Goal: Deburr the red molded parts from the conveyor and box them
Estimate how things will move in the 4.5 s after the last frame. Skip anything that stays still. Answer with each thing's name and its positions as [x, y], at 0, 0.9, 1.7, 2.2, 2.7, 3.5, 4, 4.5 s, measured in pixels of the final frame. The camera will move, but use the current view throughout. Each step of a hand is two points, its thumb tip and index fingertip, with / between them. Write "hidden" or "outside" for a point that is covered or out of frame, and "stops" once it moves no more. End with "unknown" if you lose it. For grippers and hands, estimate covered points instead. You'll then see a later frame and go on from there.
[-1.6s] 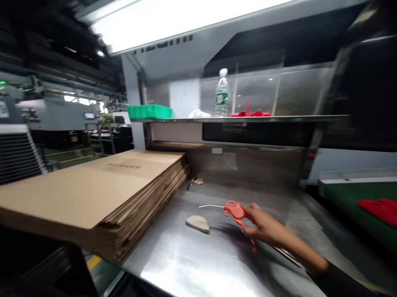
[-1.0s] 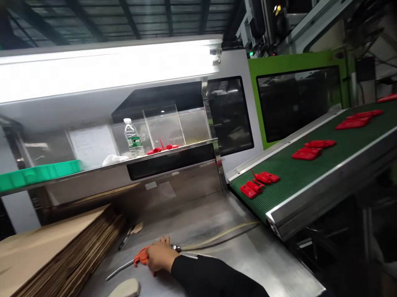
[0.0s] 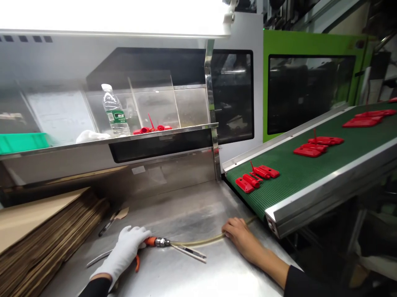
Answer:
orange air blow gun: [138, 245] [155, 203] [164, 202] [161, 208] stops
red molded part with sprue: [256, 177] [256, 177] [256, 177] [256, 177] [256, 177] [189, 282] outside outside
left hand: [141, 243]/[149, 244] [161, 201]/[158, 203] [172, 200]/[169, 199] [180, 237]/[185, 237] [190, 237]/[188, 241] outside outside outside
right hand: [227, 231]/[223, 232] [208, 202]/[208, 193] [203, 214]/[199, 207] [172, 285]/[173, 277] [218, 197]/[211, 185] outside outside [187, 295]/[174, 291]

